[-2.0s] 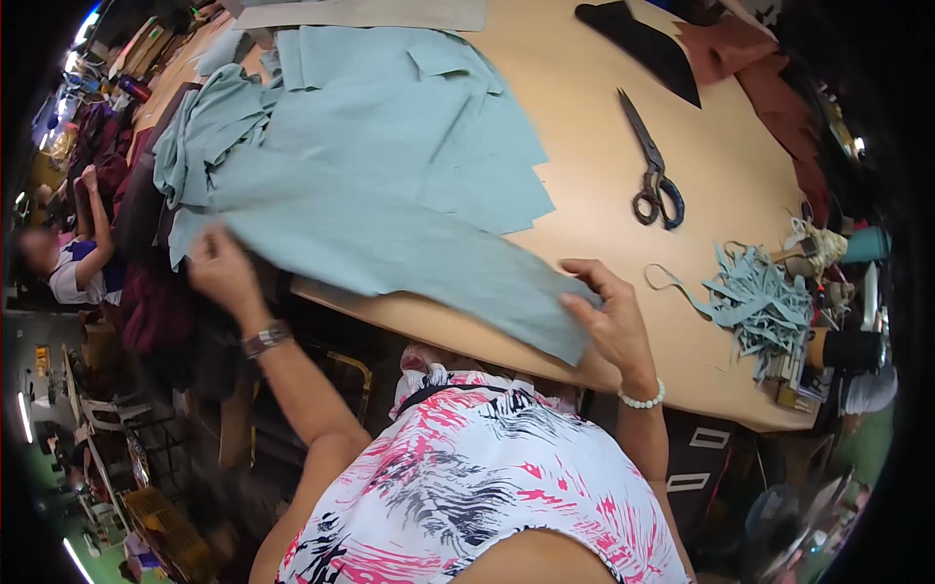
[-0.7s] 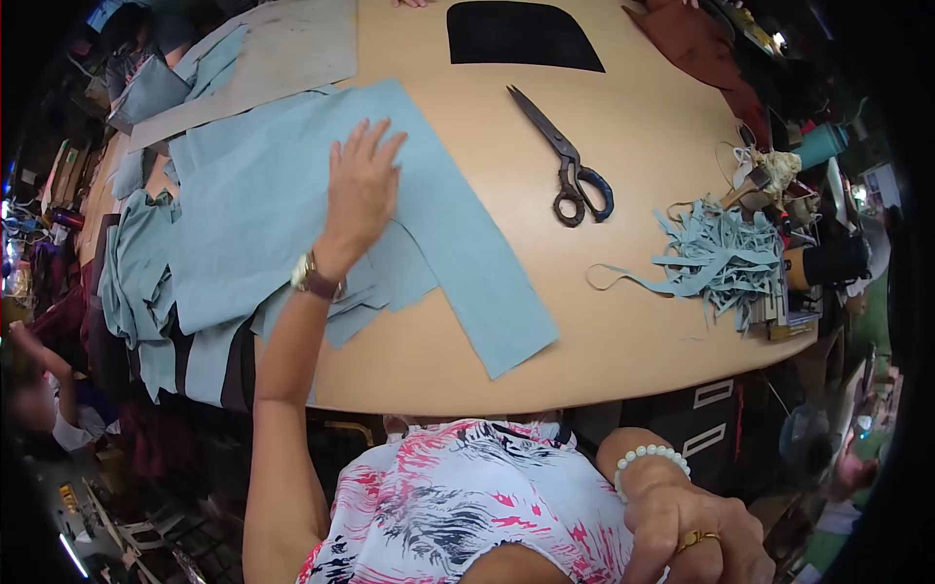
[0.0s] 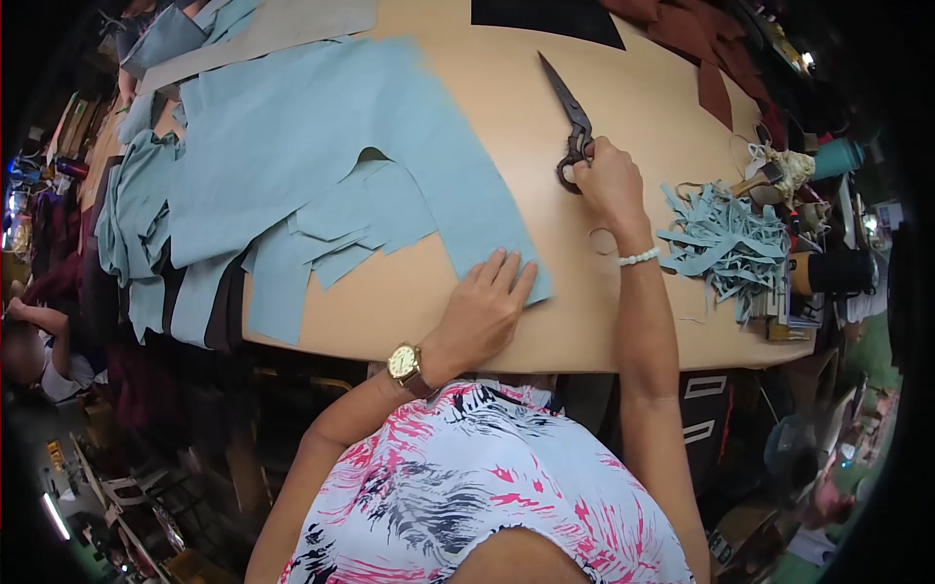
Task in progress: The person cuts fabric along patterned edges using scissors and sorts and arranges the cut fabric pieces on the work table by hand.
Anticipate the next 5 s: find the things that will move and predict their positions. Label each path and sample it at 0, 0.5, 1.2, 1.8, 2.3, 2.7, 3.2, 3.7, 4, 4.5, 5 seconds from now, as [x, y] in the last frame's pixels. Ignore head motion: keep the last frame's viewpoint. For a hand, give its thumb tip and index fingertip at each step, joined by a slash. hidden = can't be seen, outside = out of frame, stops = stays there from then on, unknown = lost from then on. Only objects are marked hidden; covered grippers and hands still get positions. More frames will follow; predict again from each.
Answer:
large light blue fabric piece: [314, 139] [318, 135] [335, 132] [338, 137] [341, 141] [325, 154] [321, 161] [322, 165] [322, 168] stops
large black tailor's scissors: [579, 128] [605, 323] [581, 354] [581, 361] [578, 352] [562, 335] [557, 336] [560, 342] [560, 342] [560, 345] [553, 327]
left hand: [512, 305]/[528, 266] [524, 299]/[540, 281] [529, 310]/[548, 291] unknown
right hand: [581, 165]/[593, 156] [595, 382]/[610, 374] [576, 421]/[601, 423] [576, 424]/[604, 429] [575, 417]/[599, 417] [563, 401]/[578, 394] [562, 395]/[577, 399] [562, 405]/[578, 405] [560, 404]/[578, 403] [559, 405]/[579, 406] [562, 386]/[574, 390]

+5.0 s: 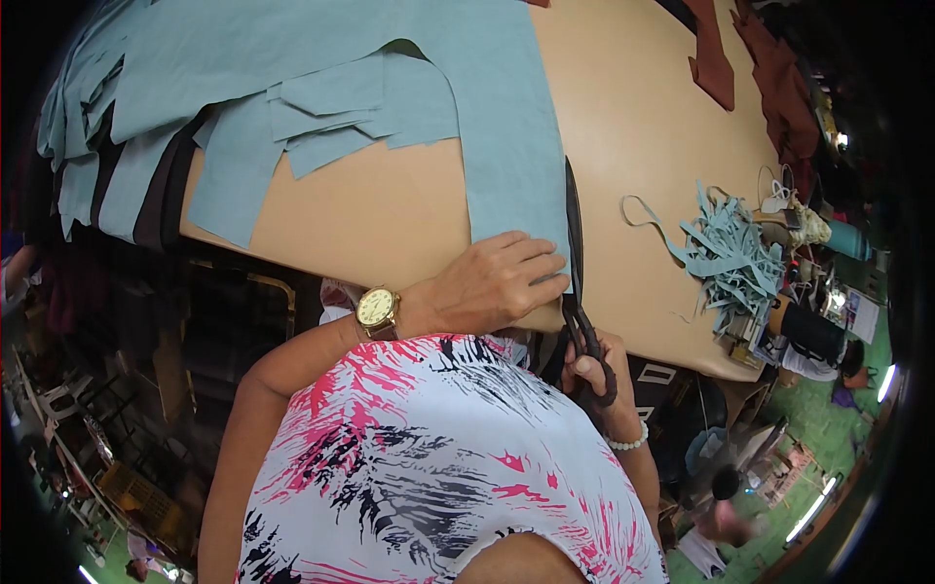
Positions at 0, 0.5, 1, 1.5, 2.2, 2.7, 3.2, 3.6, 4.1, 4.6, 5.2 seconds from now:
large light blue fabric piece: [343, 29] [347, 37] [373, 12] outside [407, 13] [411, 17] [408, 14] [409, 19] [386, 22] [380, 33] [378, 37]
large black tailor's scissors: [576, 292] [572, 292] [571, 291] [579, 282] [573, 268] [569, 268] [568, 248] [564, 257] [563, 212] stops
left hand: [536, 295]/[558, 279] [533, 300]/[556, 283] [544, 236]/[548, 197] [545, 216]/[551, 208] [544, 227]/[551, 219] [543, 235]/[552, 225] [540, 251]/[549, 236] [536, 253]/[545, 239] [534, 266]/[538, 252] stops
right hand: [573, 362]/[570, 361] [570, 353]/[568, 359] [555, 357]/[567, 368] [573, 360]/[585, 367] [562, 339]/[572, 349] [556, 342]/[567, 353] [554, 314]/[559, 329] [546, 319]/[556, 336] [557, 283]/[559, 297] stops

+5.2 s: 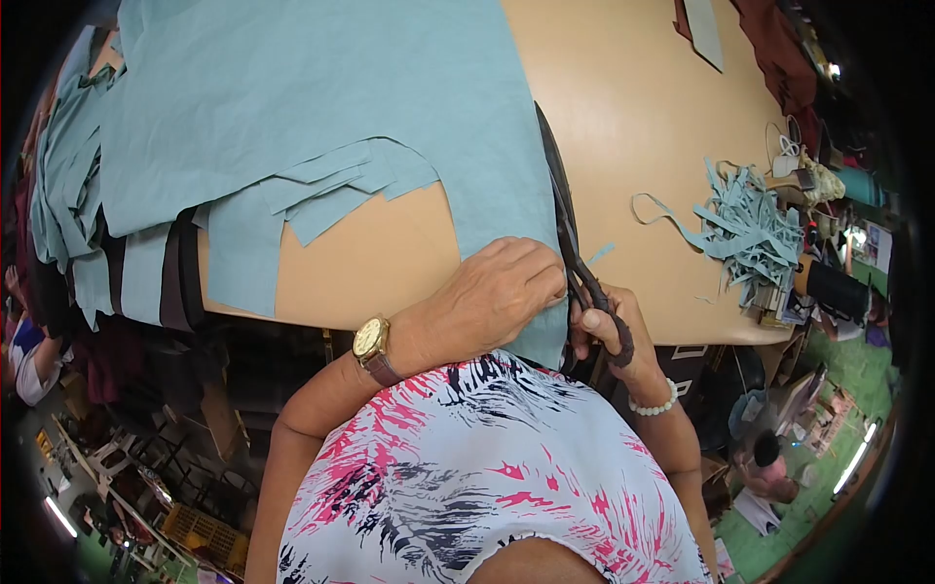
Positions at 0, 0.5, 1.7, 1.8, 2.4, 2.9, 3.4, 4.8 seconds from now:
large light blue fabric piece: [343, 91] [345, 89] [329, 59] [326, 64] [326, 75] [331, 79] [336, 81] [329, 90]
large black tailor's scissors: [567, 239] [567, 248] [573, 237] [572, 235] [564, 225] [563, 234] [561, 245] [563, 219]
left hand: [552, 302]/[550, 292] [550, 305]/[547, 296] [524, 177]/[522, 168] [524, 179]/[521, 169] [527, 191]/[525, 181] [528, 196]/[523, 187] [528, 195]/[524, 188] [529, 220]/[532, 205]
right hand: [577, 314]/[576, 322] [566, 317]/[569, 325] [590, 305]/[580, 320] [592, 302]/[579, 320] [574, 293]/[570, 310] [572, 298]/[572, 318] [559, 303]/[562, 320] [565, 267]/[563, 296]

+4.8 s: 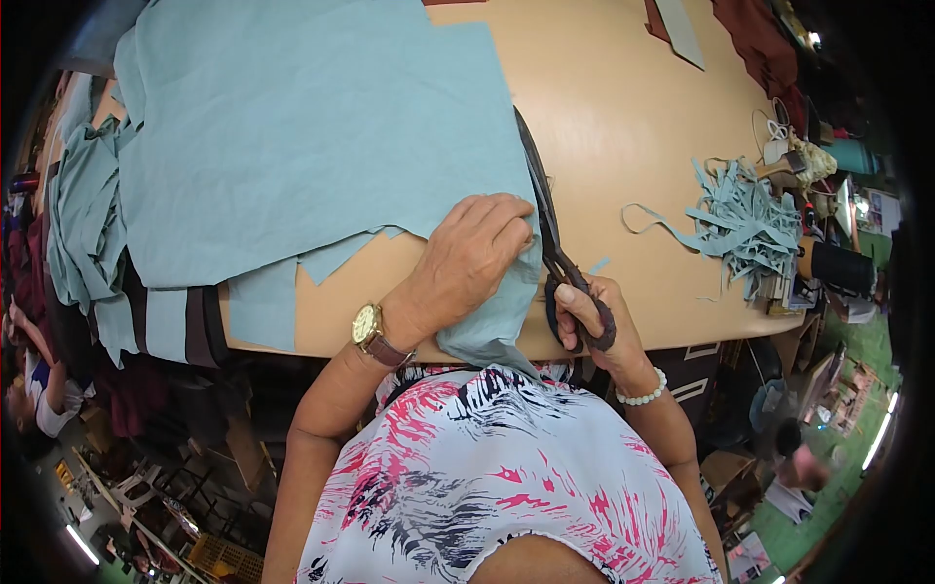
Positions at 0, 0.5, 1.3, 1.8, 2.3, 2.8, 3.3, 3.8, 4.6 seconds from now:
large light blue fabric piece: [324, 143] [323, 145] [325, 151] [330, 147] [323, 140] [326, 141] [326, 145] [330, 143] [379, 139]
large black tailor's scissors: [551, 241] [551, 239] [546, 220] [549, 218] [548, 191] [556, 191] [556, 203] [556, 205] [579, 192]
left hand: [519, 245]/[520, 231] [519, 253]/[520, 238] [520, 273]/[520, 262] [518, 274]/[518, 263] [521, 287]/[520, 276] [528, 294]/[528, 283] [524, 299]/[523, 289] [522, 300]/[523, 289] [477, 1]/outside
right hand: [556, 286]/[559, 313] [558, 287]/[561, 313] [552, 260]/[554, 293] [549, 258]/[549, 292] [547, 224]/[550, 265] [545, 227]/[548, 268] [546, 234]/[549, 278] [541, 239]/[542, 280] [541, 277]/[564, 280]

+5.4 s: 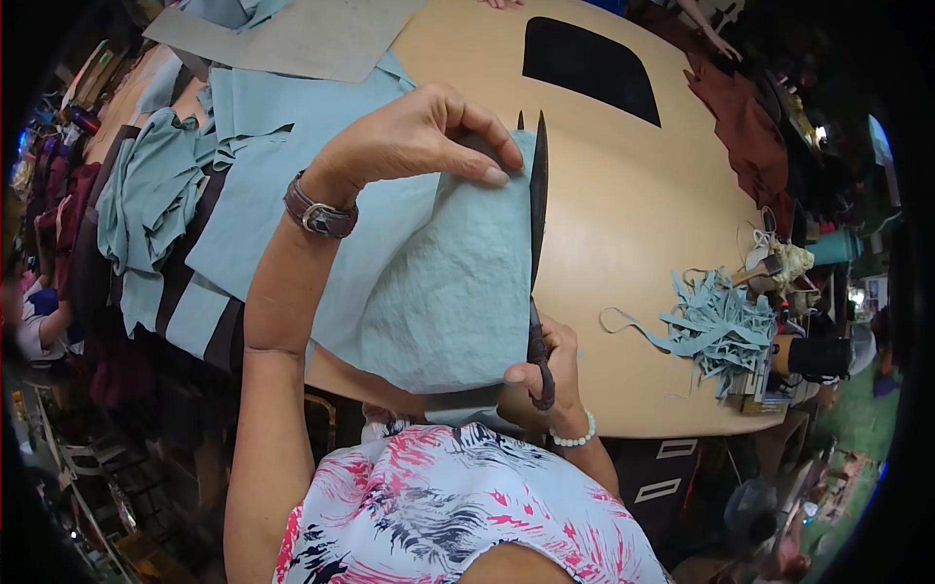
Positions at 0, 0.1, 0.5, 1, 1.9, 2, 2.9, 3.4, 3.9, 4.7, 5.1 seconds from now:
large light blue fabric piece: [402, 270] [403, 276] [411, 272] [416, 272] [393, 309] [395, 308] [387, 290] [400, 315] [422, 342] [323, 220] [347, 229]
large black tailor's scissors: [536, 277] [535, 277] [525, 275] [522, 276] [552, 200] stops
left hand: [498, 184]/[510, 169] [497, 187]/[511, 169] [497, 187]/[513, 171] [501, 185]/[511, 169] [389, 196]/[403, 197] [388, 195]/[402, 197] [565, 390]/[577, 380] [320, 189]/[298, 172] [319, 187]/[300, 181] unknown
right hand: [495, 372]/[507, 337] [494, 370]/[508, 340] [486, 366]/[515, 350] [481, 359]/[520, 357] [486, 292]/[481, 264] [517, 324]/[517, 296] [591, 264]/[592, 257] [522, 338]/[547, 302] [546, 384]/[579, 354] [442, 376]/[459, 323] [462, 279]/[482, 223]

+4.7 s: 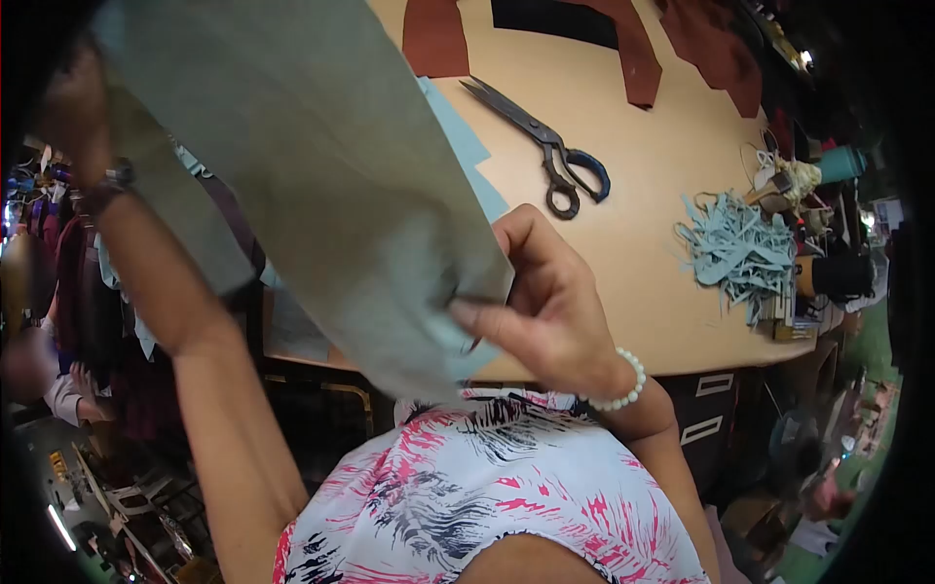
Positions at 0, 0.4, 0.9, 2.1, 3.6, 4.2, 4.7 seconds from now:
large light blue fabric piece: [307, 175] [342, 199] [352, 186] [385, 236] [392, 250] stops
large black tailor's scissors: [548, 143] [548, 143] [548, 143] [609, 335] [585, 307] [586, 315] [587, 320]
right hand: [458, 316]/[465, 254] [466, 223]/[477, 165] [525, 219]/[536, 172] [617, 401]/[633, 395] [573, 369]/[603, 363] [581, 377]/[603, 370] [578, 375]/[603, 372]

